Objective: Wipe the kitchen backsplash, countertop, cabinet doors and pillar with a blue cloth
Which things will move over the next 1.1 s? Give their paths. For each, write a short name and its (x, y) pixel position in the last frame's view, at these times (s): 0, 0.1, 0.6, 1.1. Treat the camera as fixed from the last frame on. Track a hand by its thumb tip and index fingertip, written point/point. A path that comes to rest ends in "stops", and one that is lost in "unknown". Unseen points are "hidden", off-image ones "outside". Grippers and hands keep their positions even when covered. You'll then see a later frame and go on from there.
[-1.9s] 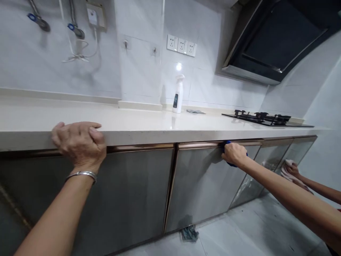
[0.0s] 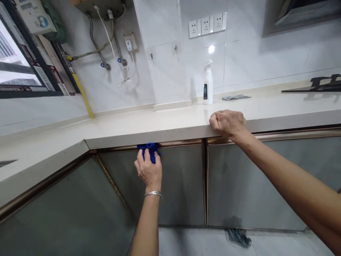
blue cloth: (149, 151) (157, 150) (203, 145) (135, 153)
left hand: (155, 153)/(149, 148) (160, 153)/(156, 148) (202, 152)/(203, 143) (135, 154)/(135, 148)

